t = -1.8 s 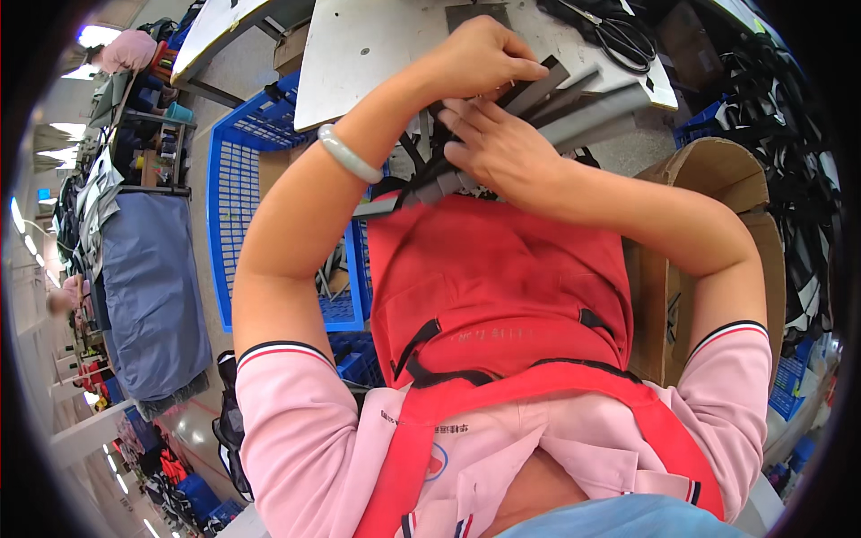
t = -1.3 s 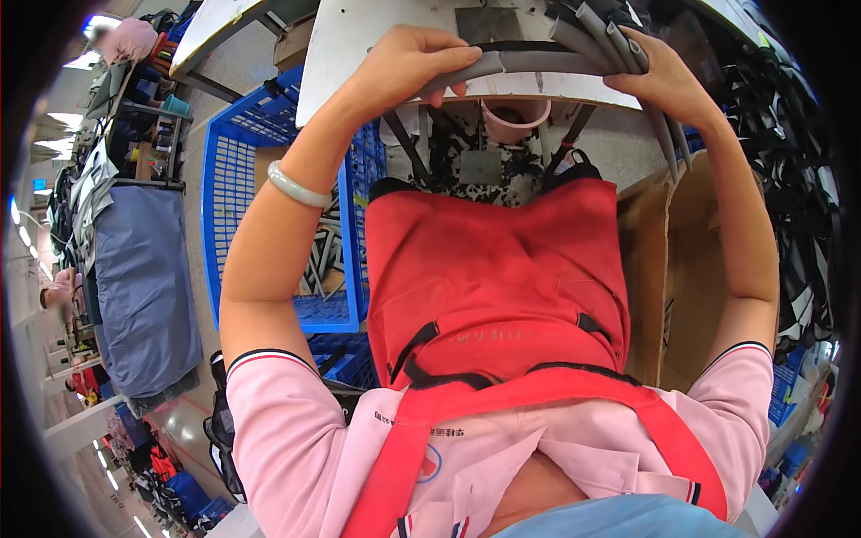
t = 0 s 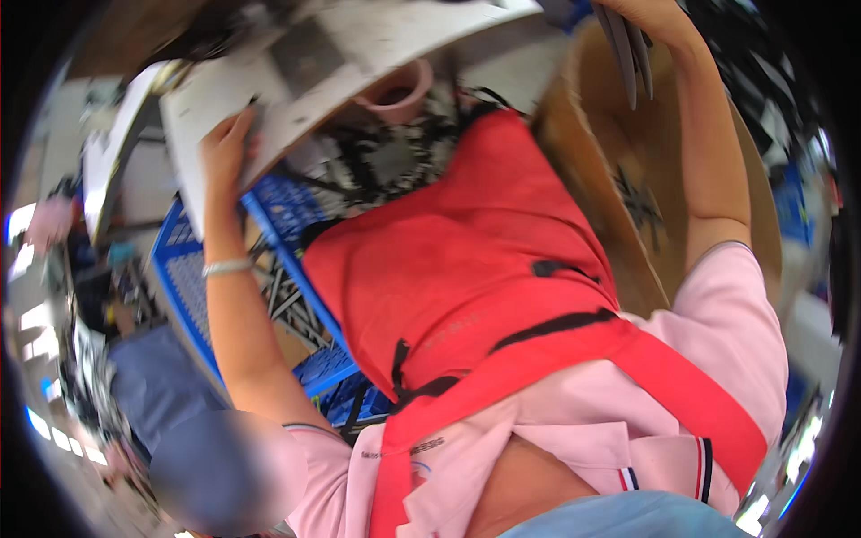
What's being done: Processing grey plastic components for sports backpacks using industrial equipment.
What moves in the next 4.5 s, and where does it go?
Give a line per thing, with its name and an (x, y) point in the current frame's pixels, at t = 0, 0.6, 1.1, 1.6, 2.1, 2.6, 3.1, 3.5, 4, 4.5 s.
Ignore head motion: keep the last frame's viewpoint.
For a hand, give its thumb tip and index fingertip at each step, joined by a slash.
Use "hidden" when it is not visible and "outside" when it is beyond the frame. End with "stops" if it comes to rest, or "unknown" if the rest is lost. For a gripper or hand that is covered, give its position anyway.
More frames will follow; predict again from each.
black-handled scissors: outside outside outside (402, 146) outside outside outside stops
chain of linked grey strips: (252, 124) (266, 110) (269, 111) (345, 123) (295, 91) (279, 54) (399, 119) (396, 179) (350, 93) (304, 45)
left hand: (244, 104)/(251, 109) (257, 114)/(256, 117) (264, 107)/(269, 111) (334, 117)/(340, 108) (284, 89)/(284, 86) (270, 45)/(275, 44) (374, 136)/(378, 139) (398, 184)/(393, 200) (336, 104)/(334, 97) (289, 48)/(292, 50)
right hand: outside outside outside (421, 167)/(422, 134) (439, 2)/outside outside (430, 80)/(427, 98) (443, 180)/(413, 150) (405, 79)/(391, 49) (352, 26)/outside

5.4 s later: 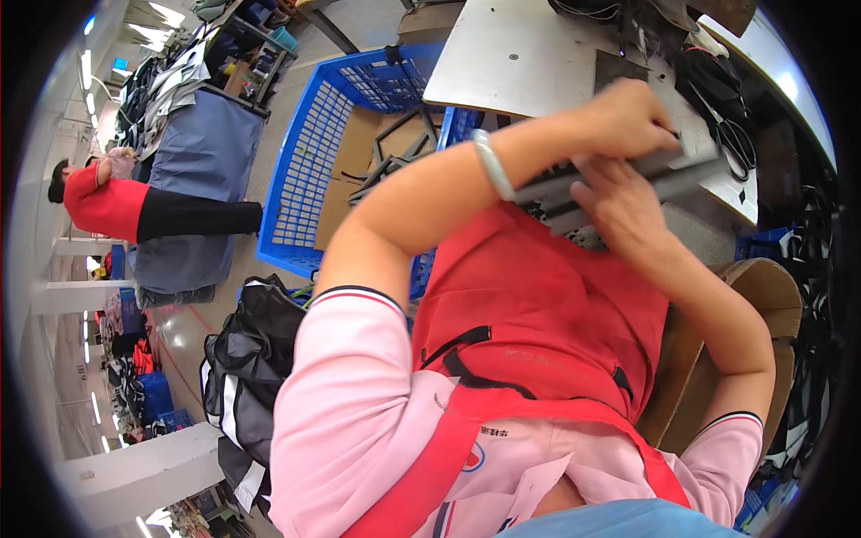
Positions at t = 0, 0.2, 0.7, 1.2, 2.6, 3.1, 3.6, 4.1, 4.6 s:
chain of linked grey strips: (652, 159) (562, 164) (626, 90) (630, 75) (648, 129) (630, 89) (633, 73) (563, 143) (567, 184)
bundle of grey strips: (673, 183) (689, 196) (697, 117) (693, 99) (711, 145) (706, 113) (706, 97) (638, 196) (694, 170)
left hand: (666, 139)/(659, 129) (649, 142)/(639, 141) (622, 90)/(612, 83) (624, 69)/(616, 65) (627, 123)/(623, 122) (633, 86)/(621, 84) (627, 62)/(618, 71) (647, 108)/(638, 99) (600, 161)/(593, 172)
right hand: (593, 188)/(589, 175) (607, 192)/(603, 170) (679, 133)/(700, 91) (679, 113)/(699, 74) (709, 159)/(718, 113) (696, 128)/(716, 91) (697, 115)/(716, 81) (668, 184)/(653, 149) (699, 190)/(705, 147)

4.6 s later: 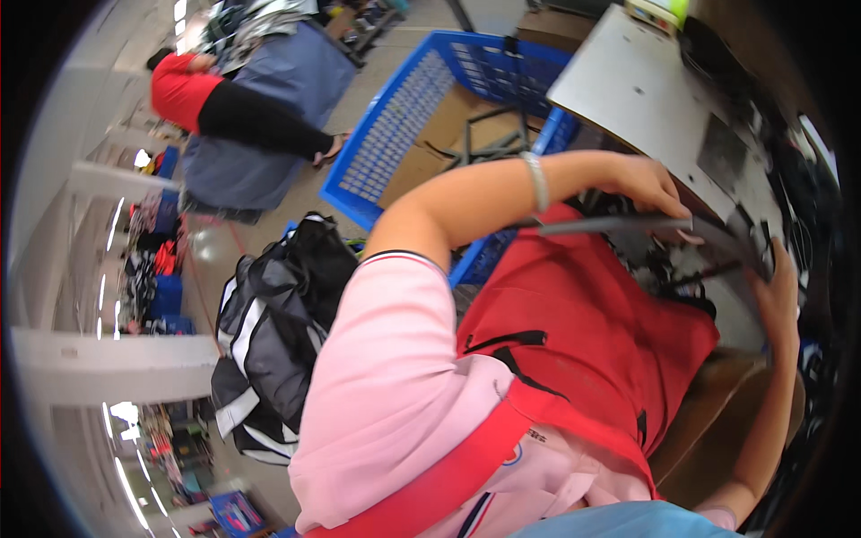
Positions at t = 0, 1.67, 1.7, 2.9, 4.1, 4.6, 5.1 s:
chain of linked grey strips: (646, 223) (734, 227) (738, 224) (736, 142) (625, 98) (573, 265) (563, 255)
bundle of grey strips: (756, 249) (747, 269) (751, 274) (806, 250) (745, 453) hidden hidden
left hand: (684, 213)/(673, 220) (739, 213)/(726, 214) (734, 210)/(723, 211) (729, 132)/(719, 131) (626, 94)/(619, 94) (681, 357)/(680, 353) (613, 340)/(609, 327)
right hand: (754, 269)/(771, 231) (671, 250)/(669, 238) (680, 250)/(678, 235) (794, 220)/(795, 202) (779, 447)/(799, 437) (609, 331)/(617, 307) (648, 346)/(637, 352)

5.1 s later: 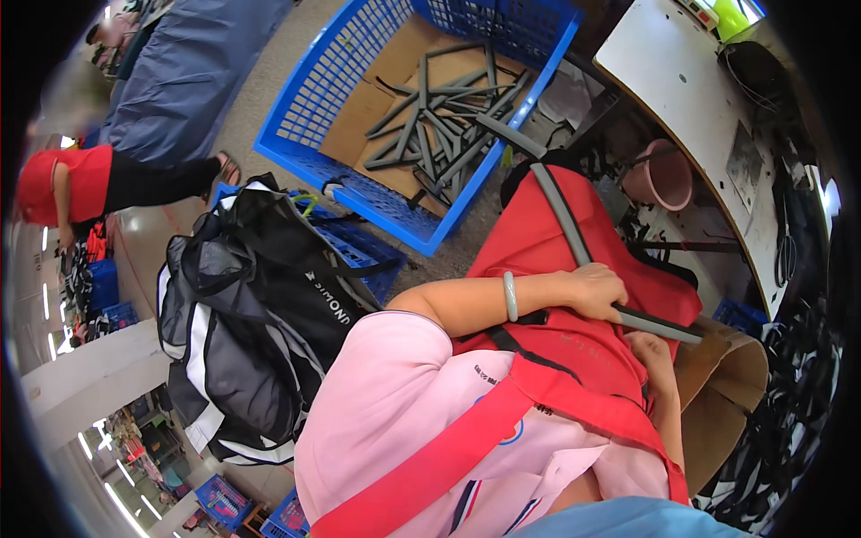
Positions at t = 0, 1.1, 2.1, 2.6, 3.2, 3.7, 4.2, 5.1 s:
chain of linked grey strips: (568, 226) (553, 187) (561, 211) (561, 226) (562, 220) (708, 262) (761, 180) (758, 153)
left hand: (619, 322)/(613, 306) (604, 288)/(605, 278) (606, 287)/(607, 278) (602, 286)/(598, 278) (604, 289)/(602, 281) (725, 262)/(712, 260) (772, 184)/(763, 171) (765, 149)/(756, 149)
right hand: (646, 326)/(634, 329) (606, 293)/(606, 277) (609, 302)/(603, 279) (599, 306)/(604, 283) (611, 319)/(617, 299) (726, 284)/(736, 268) (768, 212)/(778, 194) (778, 199)/(782, 187)

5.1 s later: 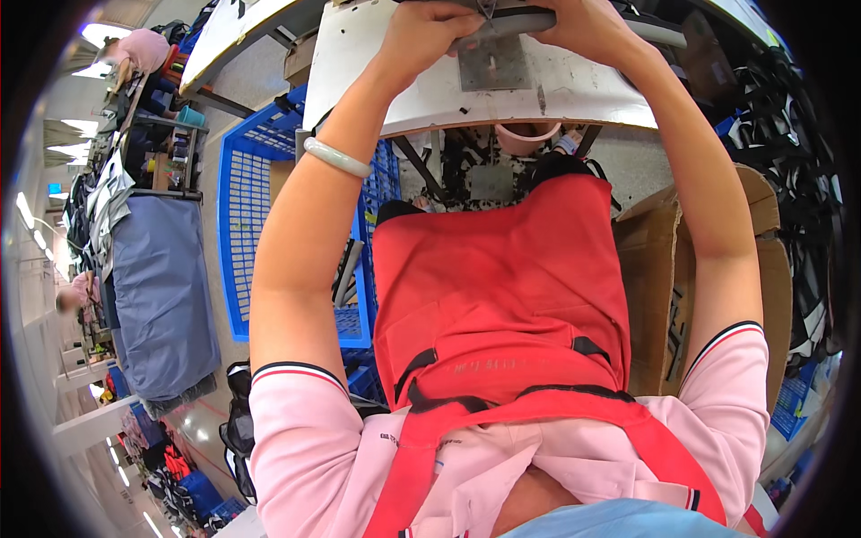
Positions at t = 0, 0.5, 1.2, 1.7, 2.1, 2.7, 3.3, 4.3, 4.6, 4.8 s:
chain of linked grey strips: (478, 31) (521, 121) (499, 105) (475, 46) (471, 36) (481, 78) (480, 53) (436, 138) (536, 124) (440, 195)
bundle of grey strips: hidden (542, 142) (591, 85) (555, 40) (546, 26) (601, 116) (564, 89) (573, 63) (562, 161) (606, 185)
left hand: (475, 19)/(477, 29) (550, 75)/(534, 79) (499, 92)/(499, 105) (469, 44)/(459, 41) (460, 35)/(453, 36) (472, 69)/(471, 68) (482, 51)/(475, 49) (467, 75)/(462, 70) (549, 89)/(544, 101) (518, 102)/(518, 123)
right hand: (542, 34)/(541, 16) (464, 195)/(454, 183) (573, 121)/(575, 66) (546, 67)/(558, 35) (539, 56)/(546, 17) (537, 74)/(548, 74) (510, 35)/(511, 45) (548, 69)/(550, 54) (475, 202)/(465, 192) (512, 180)/(505, 164)

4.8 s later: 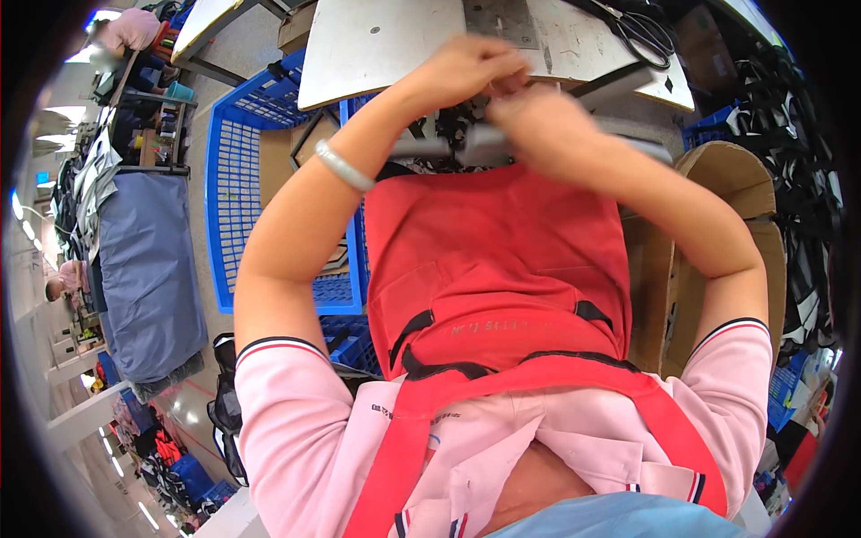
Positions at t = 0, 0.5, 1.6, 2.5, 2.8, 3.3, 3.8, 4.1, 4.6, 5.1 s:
chain of linked grey strips: (444, 145) (509, 40) (461, 87) (495, 5) outside (404, 51) (437, 116) (496, 24) outside (449, 91)
bundle of grey strips: (612, 145) (593, 27) (523, 104) (653, 52) (647, 44) outside (566, 60) (632, 30) (647, 33) (547, 78)
left hand: (529, 56)/(527, 79) (505, 39)/(493, 37) (526, 19)/(514, 27) (488, 1)/(478, 0) outside outside (486, 81)/(484, 100) (490, 24)/(483, 26) outside (514, 31)/(503, 27)
right hand: (517, 135)/(511, 119) (576, 58)/(578, 3) (538, 90)/(526, 52) (589, 11)/outside (582, 3)/outside (595, 40)/(591, 12) (570, 87)/(563, 54) (609, 49)/(602, 20) (627, 31)/outside (567, 95)/(551, 58)

